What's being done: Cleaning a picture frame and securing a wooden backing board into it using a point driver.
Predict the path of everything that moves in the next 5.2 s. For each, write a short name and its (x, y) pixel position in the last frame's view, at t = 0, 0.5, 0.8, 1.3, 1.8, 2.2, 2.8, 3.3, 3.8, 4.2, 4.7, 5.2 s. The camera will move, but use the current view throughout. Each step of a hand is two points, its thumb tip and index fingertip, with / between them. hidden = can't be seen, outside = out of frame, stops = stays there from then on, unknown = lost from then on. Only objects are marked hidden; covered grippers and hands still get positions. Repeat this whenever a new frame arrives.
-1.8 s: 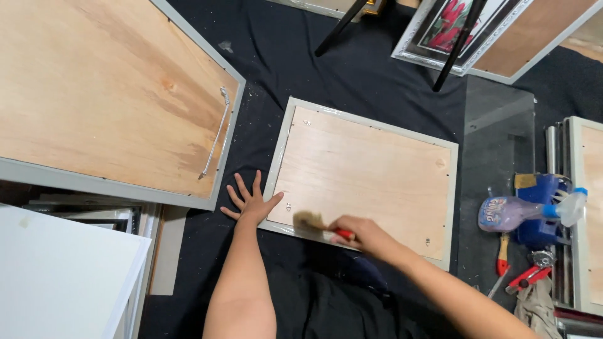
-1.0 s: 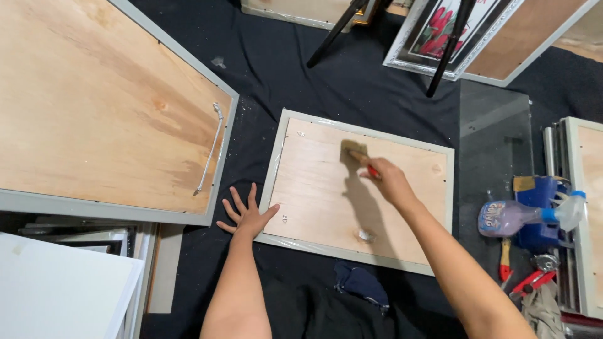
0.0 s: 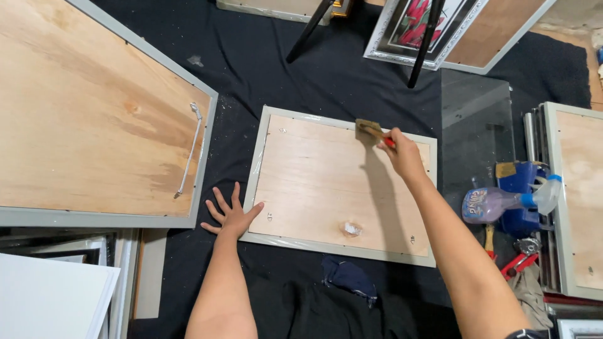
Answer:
wide paintbrush with red-tipped handle: (376, 134) (394, 251) (407, 149) (416, 212) (435, 171) (436, 152) (454, 238) (438, 143) (458, 266) (354, 238) (302, 231) (464, 257)
left hand: (261, 201)/(235, 183) (262, 198)/(235, 182) (262, 198)/(236, 181) (265, 199)/(237, 182) (266, 197)/(238, 181) (265, 198)/(239, 182) (268, 197)/(240, 181) (267, 198)/(239, 181) (266, 197)/(240, 181) (248, 189)/(239, 181) (246, 186)/(236, 184) (250, 192)/(239, 185)
right hand: (378, 147)/(384, 138) (408, 252)/(407, 246) (416, 147)/(420, 141) (433, 226)/(433, 217) (444, 173)/(446, 165) (438, 167)/(444, 158) (467, 243)/(467, 234) (440, 157)/(448, 150) (470, 266)/(471, 263) (348, 244)/(355, 246) (316, 230)/(316, 227) (478, 270)/(480, 257)

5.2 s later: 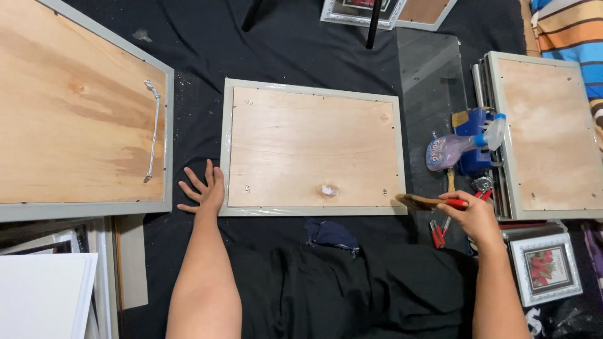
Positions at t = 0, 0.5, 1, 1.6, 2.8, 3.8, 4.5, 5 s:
wide paintbrush with red-tipped handle: (429, 201) (375, 197) (275, 201) (244, 188) (244, 72) (381, 96) (413, 137) (428, 194)
left hand: (219, 167)/(207, 163) (215, 166)/(204, 162) (212, 163)/(203, 160) (205, 161)/(199, 163) (211, 162)/(200, 160) (216, 165)/(201, 161) stops
right hand: (441, 210)/(442, 199) (378, 196)/(382, 193) (276, 200)/(280, 197) (251, 178)/(252, 177) (253, 60)/(264, 67) (386, 87)/(396, 92) (419, 140)/(422, 134) (436, 192)/(437, 188)

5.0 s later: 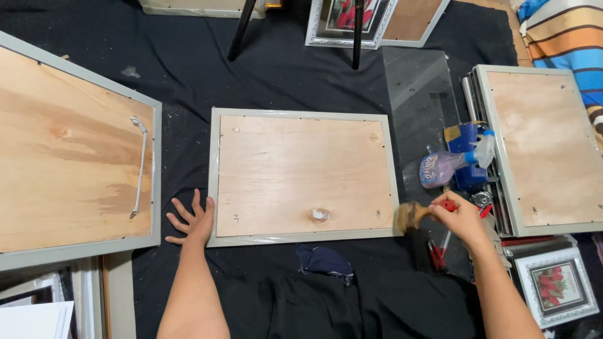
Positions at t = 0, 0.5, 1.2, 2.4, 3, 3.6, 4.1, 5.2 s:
wide paintbrush with red-tipped handle: (422, 213) (391, 201) (279, 197) (337, 151) (272, 141) (315, 118) (390, 129) (405, 246)
left hand: (207, 196)/(195, 191) (206, 197)/(194, 192) (202, 198)/(192, 193) (218, 200)/(190, 191) stops
right hand: (430, 211)/(431, 207) (391, 194)/(396, 193) (289, 194)/(290, 189) (345, 147)/(347, 141) (269, 133)/(273, 130) (325, 112)/(327, 108) (395, 133)/(394, 127) (421, 244)/(415, 235)

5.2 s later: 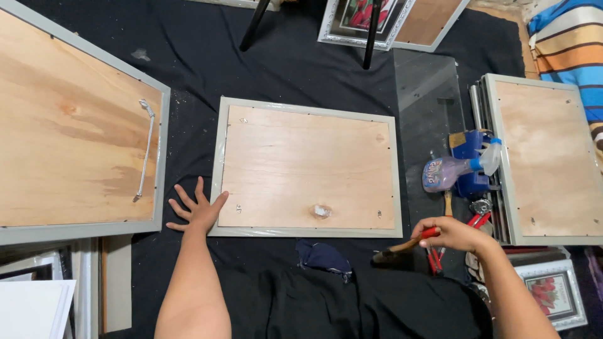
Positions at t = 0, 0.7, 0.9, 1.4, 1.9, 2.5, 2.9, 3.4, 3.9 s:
wide paintbrush with red-tipped handle: (405, 246) (375, 110) (362, 145) (342, 187) (323, 134) (298, 162) (295, 107) (254, 211) (246, 96)
left hand: (224, 189)/(197, 178) (223, 190)/(196, 178) (224, 191)/(197, 179) (226, 191)/(198, 179) (223, 190)/(196, 179) (225, 189)/(198, 178) (225, 188)/(198, 177) (212, 180)/(198, 174) (207, 180)/(196, 175)
right hand: (422, 245)/(416, 236) (380, 115)/(384, 106) (367, 157)/(372, 147) (355, 180)/(353, 174) (330, 146)/(331, 140) (311, 158)/(311, 150) (301, 115)/(304, 106) (275, 206)/(274, 198) (259, 101)/(260, 93)

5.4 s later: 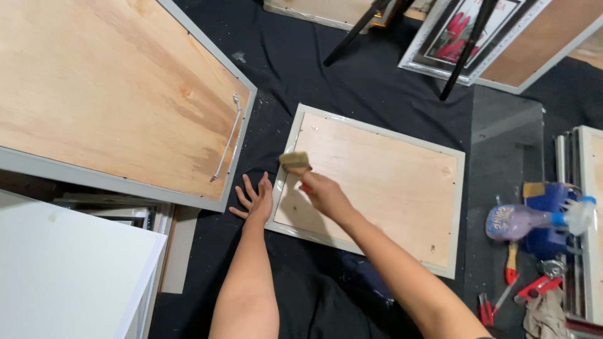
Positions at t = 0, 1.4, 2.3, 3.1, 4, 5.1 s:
wide paintbrush with red-tipped handle: (298, 169) (473, 263) (478, 276) stops
dark blue cloth: (363, 273) (363, 273) (373, 273) (391, 276) (428, 279) (329, 251)
left hand: (268, 177)/(260, 175) (339, 264)/(340, 256) (349, 264)/(350, 258) (365, 280)/(361, 250) (359, 277)/(364, 247) (268, 215)/(259, 208)
right hand: (300, 188)/(300, 183) (439, 283)/(448, 268) (383, 268)/(380, 260) (403, 275)/(404, 266) (450, 267)/(444, 268) (337, 267)/(327, 253)

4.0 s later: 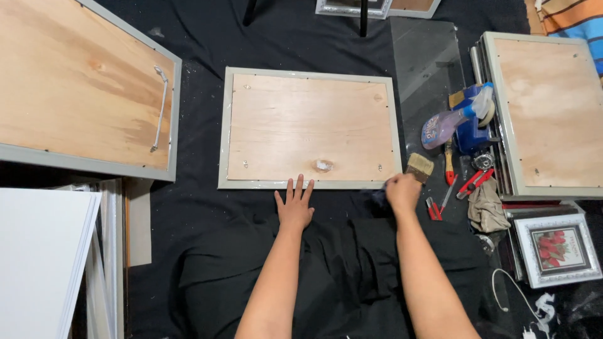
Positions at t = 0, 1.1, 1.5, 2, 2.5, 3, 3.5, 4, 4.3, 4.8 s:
dark blue cloth: (379, 197) (277, 187) (249, 189) (233, 196) (212, 134) (211, 132) (218, 94) (223, 56) (254, 80) (259, 79)
left hand: (313, 208)/(312, 181) (216, 172)/(209, 171) (199, 158)/(201, 164) (192, 150)/(198, 151) (209, 155)/(198, 146) (227, 159)/(196, 144) (229, 160)/(198, 145) stops
right hand: (395, 182)/(391, 185) (288, 202)/(275, 190) (250, 200)/(240, 195) (238, 204)/(231, 195) (218, 133)/(212, 127) (219, 132)/(214, 125) (226, 97)/(224, 92) (232, 55)/(224, 47) (262, 73)/(252, 71) (258, 84)/(251, 73)

